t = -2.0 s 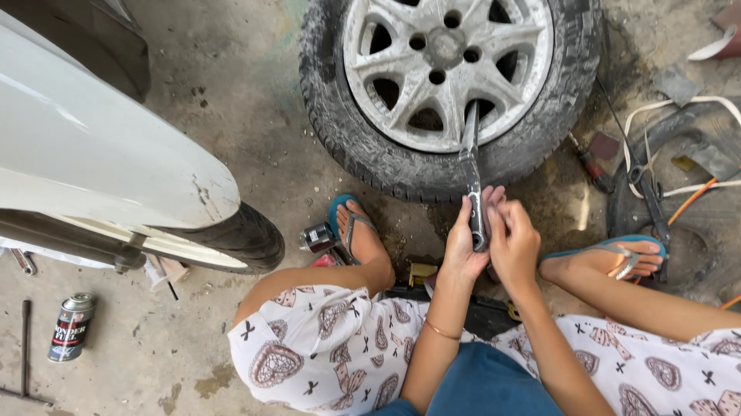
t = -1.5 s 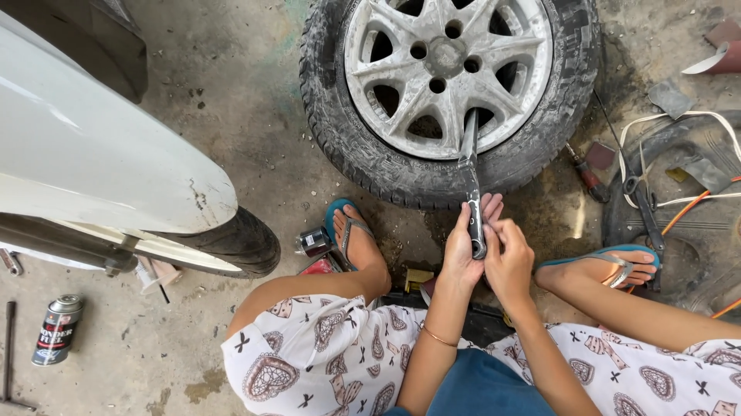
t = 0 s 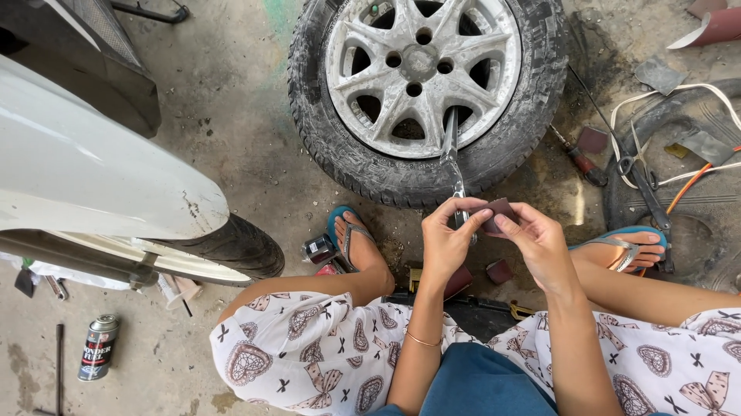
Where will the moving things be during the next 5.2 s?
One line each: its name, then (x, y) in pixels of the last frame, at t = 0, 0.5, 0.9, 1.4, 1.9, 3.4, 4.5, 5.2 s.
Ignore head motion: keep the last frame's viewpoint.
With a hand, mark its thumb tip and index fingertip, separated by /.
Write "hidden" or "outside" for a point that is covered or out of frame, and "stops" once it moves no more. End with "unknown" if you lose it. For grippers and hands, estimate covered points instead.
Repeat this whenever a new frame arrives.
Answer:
folded maroon sandpaper piece: (496, 216) (502, 188) (474, 212) (469, 201) (508, 184) (462, 213) (473, 194) hidden
left hand: (492, 211)/(484, 202) (457, 195)/(451, 190) (445, 198)/(458, 206) (449, 193)/(454, 186) (453, 207)/(473, 207) (448, 213)/(449, 222) (442, 192)/(442, 189) (457, 226)/(486, 217)
right hand: (495, 218)/(490, 208) (495, 195)/(486, 181) (483, 225)/(469, 206) (482, 210)/(464, 194) (508, 197)/(509, 200) (476, 219)/(461, 214) (483, 191)/(481, 177) (476, 219)/(456, 218)

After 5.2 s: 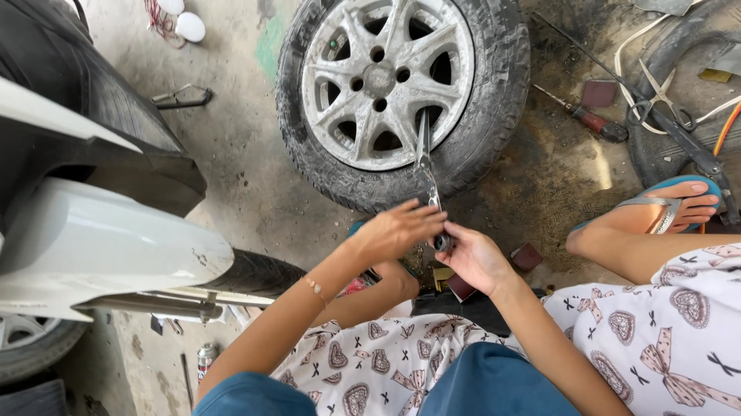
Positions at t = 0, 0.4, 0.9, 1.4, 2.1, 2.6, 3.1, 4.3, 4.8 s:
folded maroon sandpaper piece: hidden hidden hidden hidden hidden (444, 190) hidden (442, 200) (453, 208)
left hand: (429, 231)/(452, 218) (431, 218)/(458, 212) (433, 213)/(450, 202) (425, 198)/(444, 187) (418, 195)/(447, 192) (431, 200)/(454, 195) (435, 214)/(455, 206) (419, 208)/(447, 205) (436, 227)/(455, 216)
right hand: (448, 220)/(434, 222) (450, 227)/(437, 215) (452, 224)/(442, 212) (448, 221)/(447, 206) (454, 230)/(480, 198) (456, 234)/(480, 195) (447, 234)/(469, 187) (439, 232)/(460, 184) (440, 238)/(466, 193)

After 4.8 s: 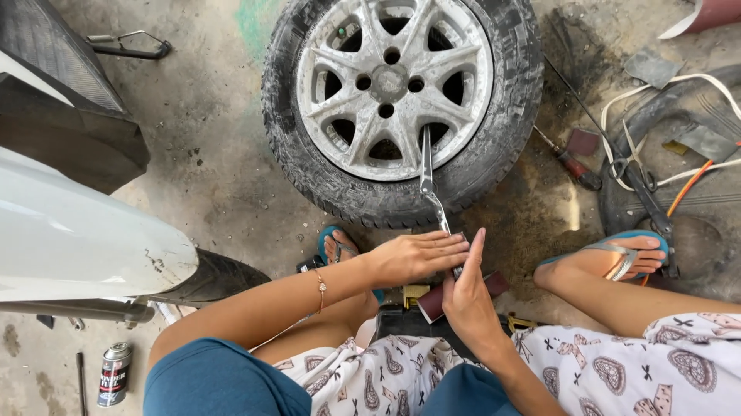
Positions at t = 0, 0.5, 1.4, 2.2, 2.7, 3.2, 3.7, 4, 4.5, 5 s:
folded maroon sandpaper piece: (461, 242) (448, 235) (465, 239) (457, 245) (441, 213) (444, 213) (463, 244) (461, 238) (457, 223) (524, 224)
left hand: (438, 257)/(465, 251) (422, 247)/(450, 237) (431, 251)/(466, 250) (430, 253)/(460, 249) (410, 220)/(444, 211) (416, 222)/(451, 217) (440, 250)/(467, 248) (436, 238)/(463, 235) (445, 231)/(460, 218) (516, 217)/(511, 200)
right hand: (447, 272)/(481, 229) (445, 272)/(480, 231) (446, 275)/(480, 232) (446, 274)/(479, 230) (446, 274)/(480, 231) (447, 273)/(484, 230) (448, 274)/(485, 230) (446, 272)/(483, 228) (446, 273)/(486, 225) (525, 217)/(514, 198)

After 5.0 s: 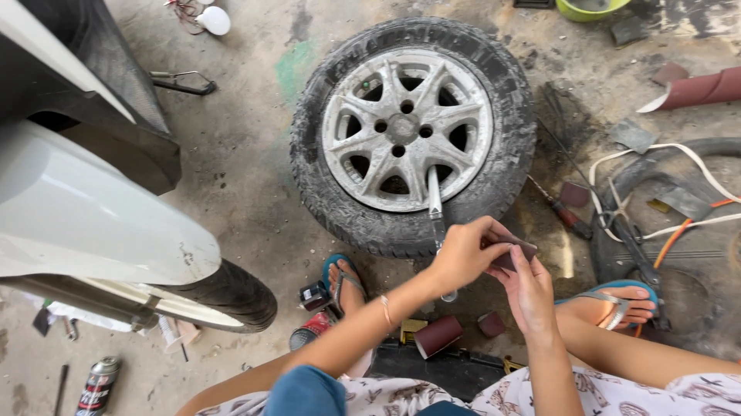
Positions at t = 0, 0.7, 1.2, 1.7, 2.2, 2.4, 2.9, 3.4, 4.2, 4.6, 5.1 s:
chrome metal lever: (438, 228) (442, 230) (426, 230) (431, 230) (428, 226) stops
folded maroon sandpaper piece: (515, 253) (494, 259) (484, 264) (446, 253) (442, 247) (441, 246) (434, 240) (436, 257) (437, 239) (438, 244) (442, 261)
left hand: (508, 246)/(504, 230) (462, 276)/(439, 256) (448, 270)/(422, 249) (445, 286)/(423, 257) (446, 293)/(425, 253) (449, 298)/(428, 256) (443, 294)/(424, 249) (442, 292)/(423, 248) (440, 301)/(424, 251) (438, 300)/(423, 251) (436, 295)/(422, 249)
right hand: (516, 248)/(507, 231) (501, 252)/(493, 248) (489, 261)/(481, 252) (447, 268)/(425, 252) (448, 264)/(428, 245) (449, 264)/(430, 248) (438, 256)/(420, 243) (452, 262)/(433, 247) (445, 256)/(428, 243) (443, 256)/(425, 242) (449, 273)/(429, 256)

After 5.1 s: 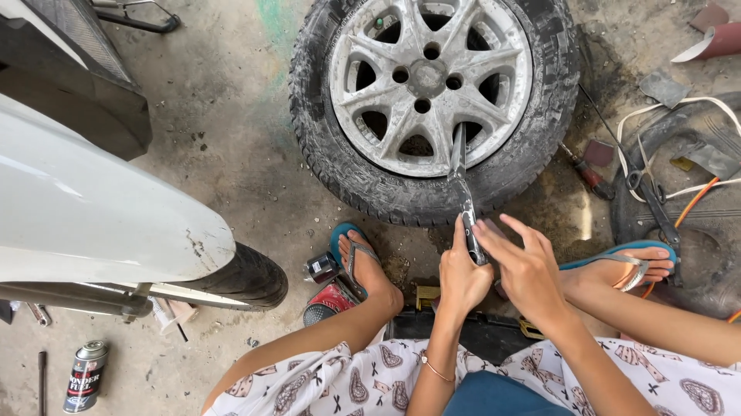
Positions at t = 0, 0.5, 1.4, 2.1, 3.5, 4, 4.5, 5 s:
folded maroon sandpaper piece: (490, 232) (481, 210) (488, 229) (483, 241) (492, 251) (479, 218) (485, 246) (479, 218)
right hand: (498, 245)/(475, 227) (491, 229)/(469, 211) (496, 253)/(467, 231) (495, 258)/(472, 237) (501, 269)/(474, 252) (495, 243)/(471, 231) (496, 269)/(469, 249) (492, 242)/(469, 228)

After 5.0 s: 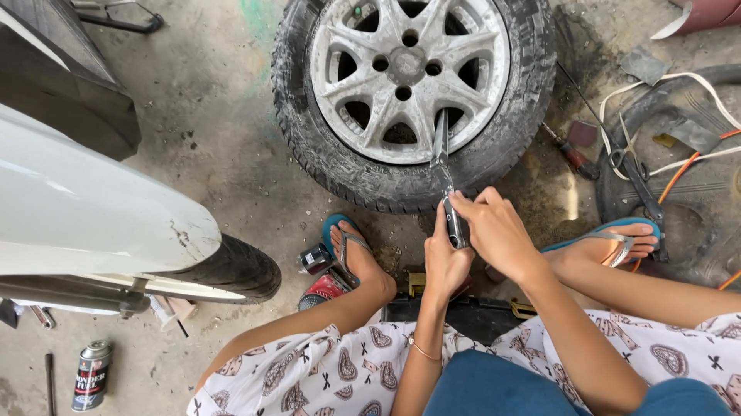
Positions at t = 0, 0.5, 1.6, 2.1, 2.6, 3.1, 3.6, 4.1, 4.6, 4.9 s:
chrome metal lever: (446, 178) (447, 178) (474, 182) (477, 182) (460, 177) (455, 179) stops
folded maroon sandpaper piece: (462, 202) hidden (559, 193) (527, 211) (491, 200) (495, 212) (484, 216) (472, 206) (466, 194) (467, 203)
left hand: (467, 258)/(446, 205) (464, 257)/(444, 205) (487, 215)/(488, 215) (472, 210)/(493, 219) (460, 203)/(483, 218) (457, 202)/(477, 220) (453, 203)/(473, 221) (449, 203)/(470, 225) (441, 207)/(471, 220) (433, 206)/(471, 215)
right hand: (475, 225)/(453, 212) (477, 237)/(451, 219) (585, 189)/(558, 170) (521, 199)/(517, 203) (474, 192)/(484, 203) (475, 197)/(485, 211) (463, 204)/(482, 216) (453, 198)/(472, 213) (453, 187)/(470, 203) (450, 201)/(469, 215)

